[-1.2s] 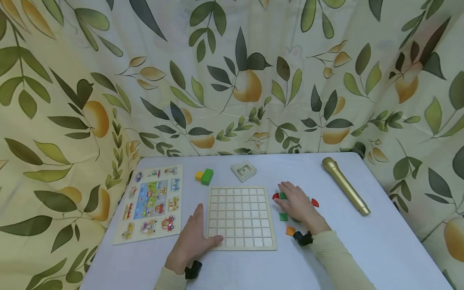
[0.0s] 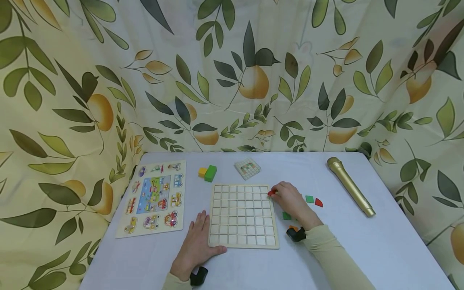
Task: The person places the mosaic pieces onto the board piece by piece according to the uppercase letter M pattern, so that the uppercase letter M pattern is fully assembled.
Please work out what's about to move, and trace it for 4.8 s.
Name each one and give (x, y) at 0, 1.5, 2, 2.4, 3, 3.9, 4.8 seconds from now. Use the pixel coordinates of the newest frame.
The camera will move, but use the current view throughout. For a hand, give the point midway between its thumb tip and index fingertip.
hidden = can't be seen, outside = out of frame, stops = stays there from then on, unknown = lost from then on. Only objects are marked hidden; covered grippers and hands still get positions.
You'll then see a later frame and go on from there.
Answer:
red quarter-circle mosaic piece: (272, 193) (228, 203) stops
right hand: (279, 193) (236, 203) (233, 202) (233, 202) (233, 203) (240, 203) (286, 194)

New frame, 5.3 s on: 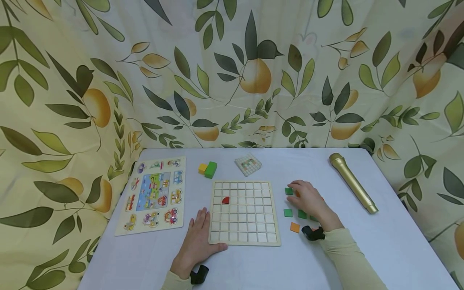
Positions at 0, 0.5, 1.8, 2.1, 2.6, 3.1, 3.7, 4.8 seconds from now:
green square mosaic piece: (289, 191) (289, 191) (287, 194) (284, 192) (279, 191) (270, 194) (258, 199) (237, 199)
right hand: (296, 191) (297, 191) (296, 194) (293, 193) (286, 192) (277, 194) (266, 199) (245, 199)

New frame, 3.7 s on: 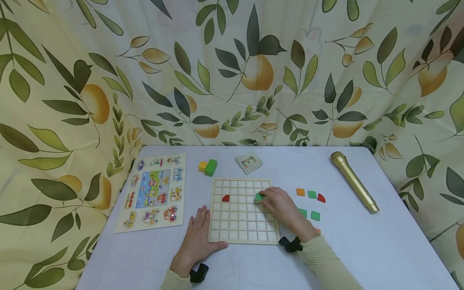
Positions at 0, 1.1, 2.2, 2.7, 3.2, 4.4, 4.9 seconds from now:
green square mosaic piece: (259, 197) (237, 198) stops
right hand: (267, 198) (245, 197) (242, 199) (241, 198) (253, 194) (301, 193) (307, 192)

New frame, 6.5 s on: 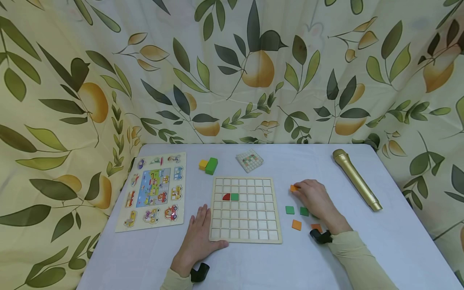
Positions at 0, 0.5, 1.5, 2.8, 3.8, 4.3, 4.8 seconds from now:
orange square mosaic piece: (294, 188) (285, 186) (267, 190) (249, 194) (244, 196) stops
right hand: (301, 189) (292, 187) (275, 192) (256, 194) stops

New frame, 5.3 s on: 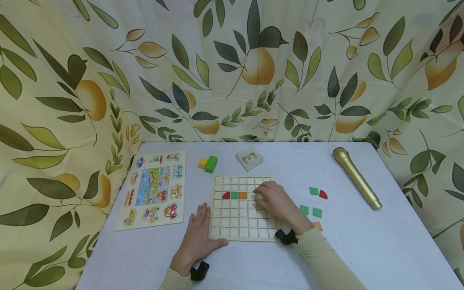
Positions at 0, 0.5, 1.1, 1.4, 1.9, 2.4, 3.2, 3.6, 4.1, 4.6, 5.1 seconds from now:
green square mosaic piece: (314, 191) (314, 191) (314, 191) (314, 191) (314, 191) (314, 191) (314, 190) (311, 185) (305, 183) (300, 182) (291, 183)
right hand: (262, 196) (280, 193) (301, 187) (311, 185) (320, 189) (321, 190) (320, 190) (318, 186) (313, 184) (307, 183) (297, 185)

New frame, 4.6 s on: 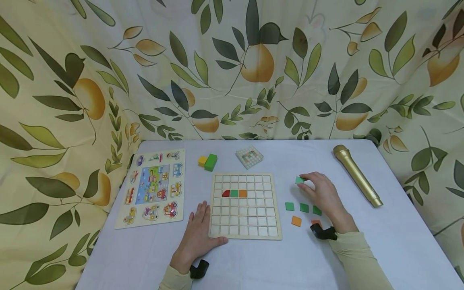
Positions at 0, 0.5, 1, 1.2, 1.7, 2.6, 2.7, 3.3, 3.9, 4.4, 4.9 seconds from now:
green square mosaic piece: (299, 180) (290, 182) (278, 184) (274, 186) (262, 191) (252, 193) stops
right hand: (307, 181) (297, 183) (285, 185) (281, 187) (269, 192) (259, 194) (259, 194) (258, 194) (263, 194) (279, 192) (299, 190)

